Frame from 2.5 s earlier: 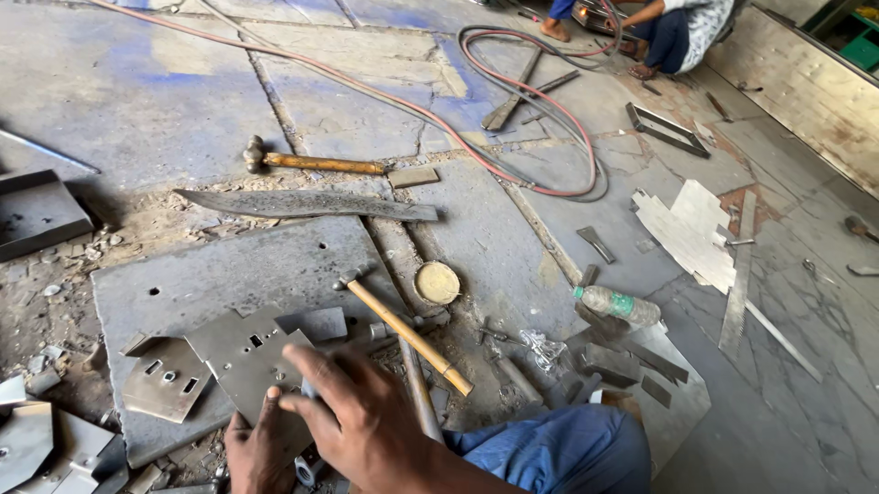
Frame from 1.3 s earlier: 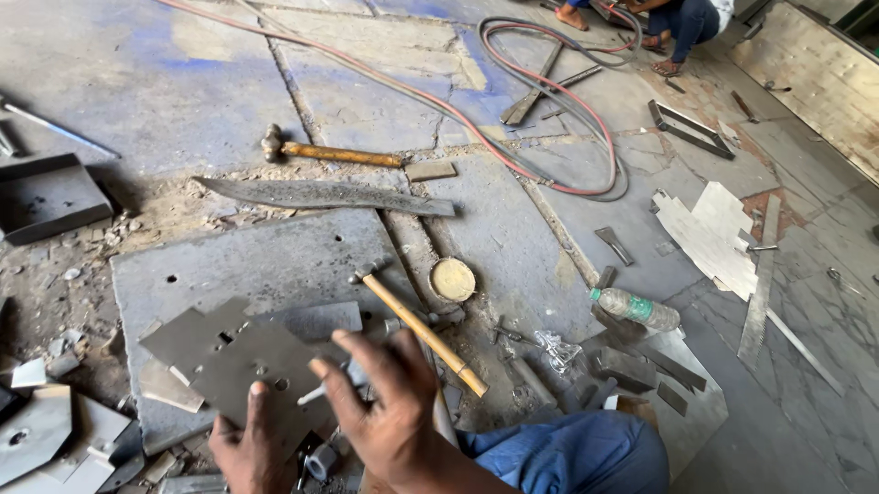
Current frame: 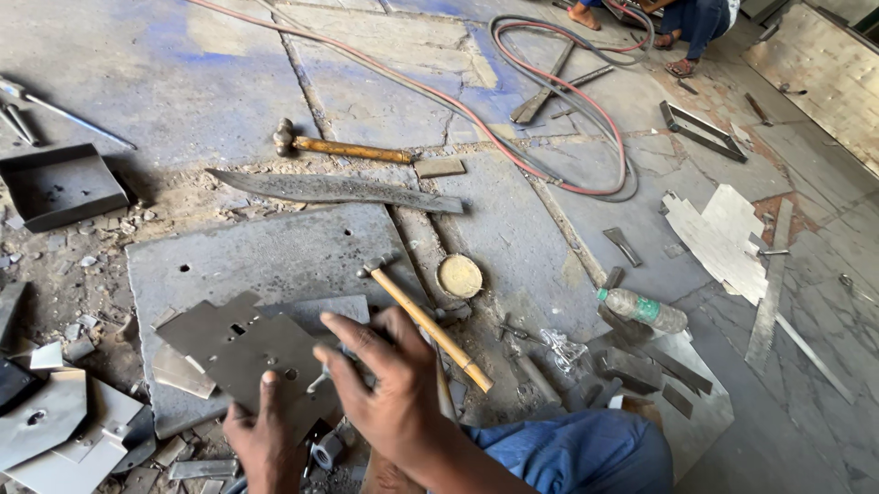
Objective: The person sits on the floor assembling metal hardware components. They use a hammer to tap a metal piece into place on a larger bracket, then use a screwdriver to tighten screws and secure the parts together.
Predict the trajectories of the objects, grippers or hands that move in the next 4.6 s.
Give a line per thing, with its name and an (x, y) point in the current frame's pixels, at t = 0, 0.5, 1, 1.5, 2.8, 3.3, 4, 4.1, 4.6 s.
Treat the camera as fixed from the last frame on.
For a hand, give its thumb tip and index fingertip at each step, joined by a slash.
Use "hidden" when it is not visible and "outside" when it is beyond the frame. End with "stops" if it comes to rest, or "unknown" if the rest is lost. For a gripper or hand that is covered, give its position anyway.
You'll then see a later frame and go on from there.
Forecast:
notched metal plate with holes: (251, 364) (254, 365) (253, 362) (255, 360) (269, 356) (273, 359) stops
green-handled screwdriver: (334, 366) (332, 351) (334, 360) (327, 358) (352, 364) (356, 357) (348, 364) (339, 367) (342, 358)
right hand: (320, 361)/(325, 310) (326, 366)/(331, 289) (305, 363)/(329, 288) (317, 372)/(325, 293) (344, 364)/(362, 292) (354, 360)/(369, 293) (338, 370)/(365, 290) (341, 377)/(360, 291) (341, 356)/(352, 287)

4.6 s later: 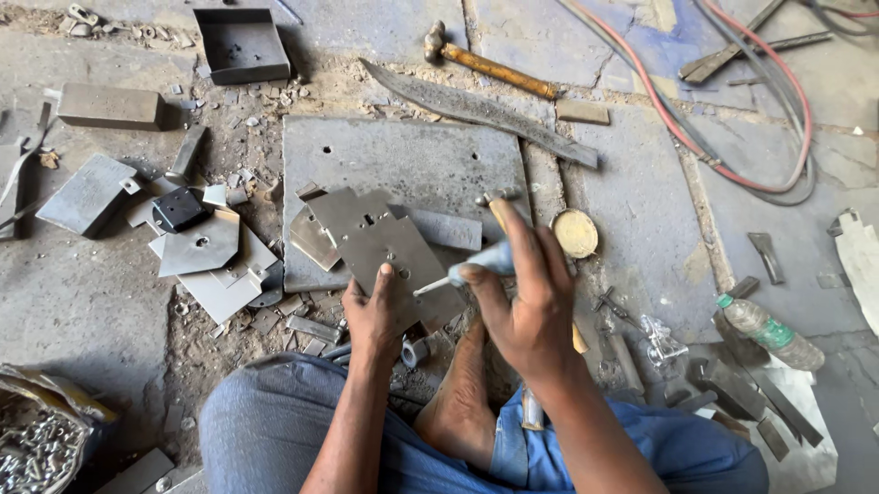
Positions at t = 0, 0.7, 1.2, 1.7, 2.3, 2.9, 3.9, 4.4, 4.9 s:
notched metal plate with holes: (383, 257) (388, 256) (448, 271) (391, 248) (400, 251) (409, 255) (432, 268) stops
green-handled screwdriver: (477, 268) (467, 262) (542, 290) (465, 263) (482, 287) (490, 301) (505, 326) (503, 333) (514, 344)
left hand: (385, 267)/(387, 261) (393, 273)/(387, 271) (445, 280)/(447, 276) (394, 267)/(398, 268) (407, 271)/(409, 269) (412, 274)/(415, 274) (430, 290)/(425, 295) (429, 287)/(426, 281) (430, 284)/(428, 279)
right hand: (473, 266)/(506, 199) (491, 264)/(512, 209) (553, 281)/(573, 238) (497, 266)/(522, 219) (497, 295)/(545, 235) (512, 307)/(546, 248) (516, 342)/(528, 310) (556, 352)/(514, 320) (521, 358)/(522, 341)

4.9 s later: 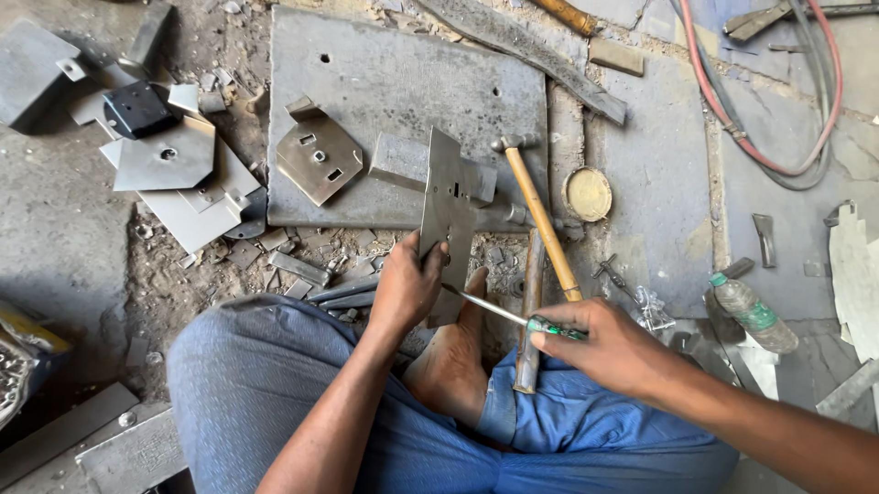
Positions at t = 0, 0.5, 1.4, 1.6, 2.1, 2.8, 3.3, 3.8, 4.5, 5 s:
notched metal plate with holes: (448, 220) (448, 220) (455, 213) (456, 192) (465, 188) (372, 132) (353, 98) (323, 87) (394, 144) (400, 156)
green-handled screwdriver: (529, 324) (541, 283) (538, 274) (541, 280) (547, 284) (644, 271) (637, 289) stops
small hammer with light wooden handle: (540, 217) (540, 217) (540, 217) (540, 217) (540, 217) (540, 217) (540, 217) (540, 217) (525, 190) (565, 217)
left hand: (443, 243)/(439, 236) (444, 242)/(438, 249) (448, 243)/(441, 248) (444, 242)/(447, 237) (449, 246)/(449, 241) (360, 141)/(360, 135) (324, 97)/(336, 91) (295, 82)/(315, 81) (373, 132)/(371, 126) (377, 137)/(359, 137)
right hand: (535, 340)/(534, 318) (573, 314)/(558, 280) (583, 309)/(554, 270) (564, 311)/(561, 281) (567, 311)/(578, 283) (627, 268)/(629, 279) (422, 313)/(434, 287) (406, 213)/(412, 191) (505, 226)/(527, 202) (546, 260)/(550, 232)

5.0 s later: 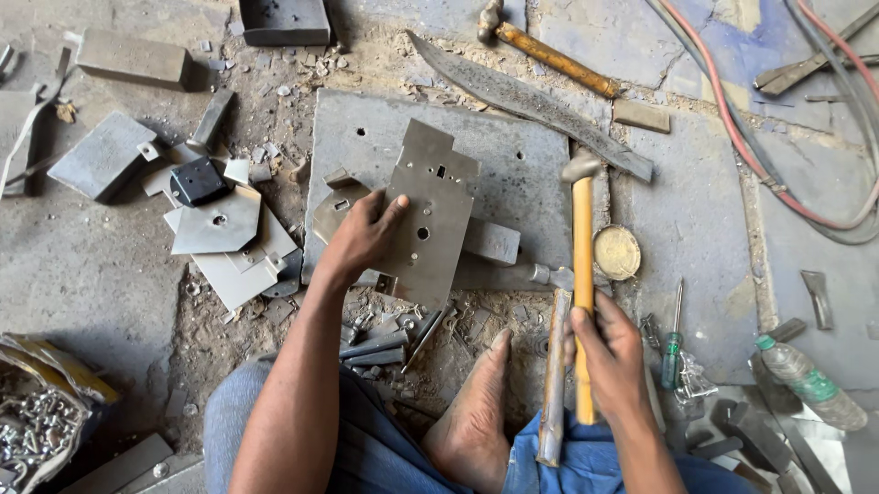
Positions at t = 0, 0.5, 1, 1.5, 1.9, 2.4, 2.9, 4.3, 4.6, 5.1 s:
notched metal plate with holes: (427, 213) (429, 212) (428, 211) (429, 188) (411, 181) (411, 180) (394, 156) (172, 348) (245, 353) (258, 339)
green-handled screwdriver: (673, 343) (673, 343) (673, 343) (673, 343) (673, 343) (673, 343) (673, 343) (523, 338) (430, 473) (363, 477)
small hammer with light wooden handle: (584, 274) (481, 270) (508, 250) (557, 276) (528, 280) (522, 252) (559, 264) (552, 297) stops
left hand: (405, 198)/(391, 195) (407, 200)/(392, 205) (405, 198)/(391, 203) (410, 183)/(408, 184) (409, 183)/(398, 180) (407, 184)/(396, 188) (392, 176)/(370, 170) (192, 402)/(142, 409) (238, 404)/(211, 386) (238, 404)/(216, 384)
right hand: (570, 313)/(573, 285) (502, 326)/(516, 277) (513, 326)/(530, 280) (548, 340)/(570, 291) (530, 343)/(549, 294) (512, 326)/(525, 280) (558, 309)/(570, 278) (499, 356)/(498, 319) (427, 475)/(422, 426) outside/(368, 452)

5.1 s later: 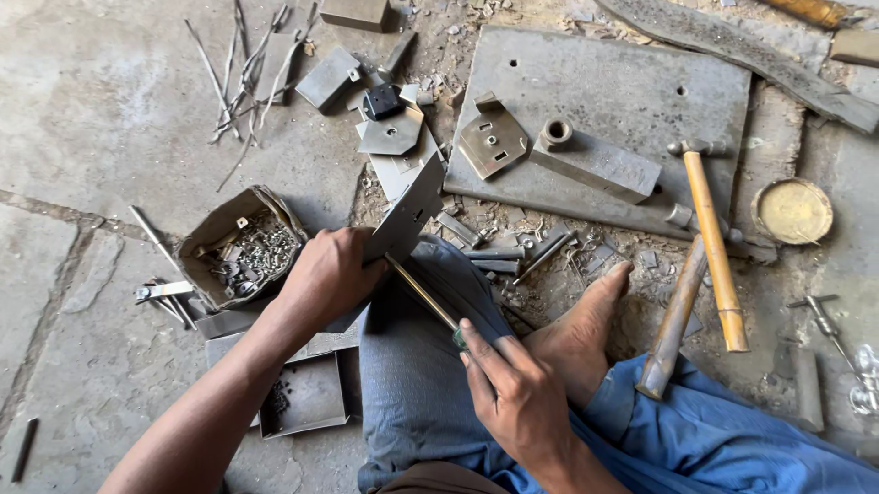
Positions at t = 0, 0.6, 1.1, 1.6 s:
notched metal plate with holes: (402, 222) (402, 219) (403, 217) (373, 232)
green-handled screwdriver: (448, 322) (444, 316) (458, 322) (434, 364)
right hand: (466, 361)/(463, 319) (465, 358)/(453, 320) (487, 335)/(469, 328) (450, 386)/(450, 355)

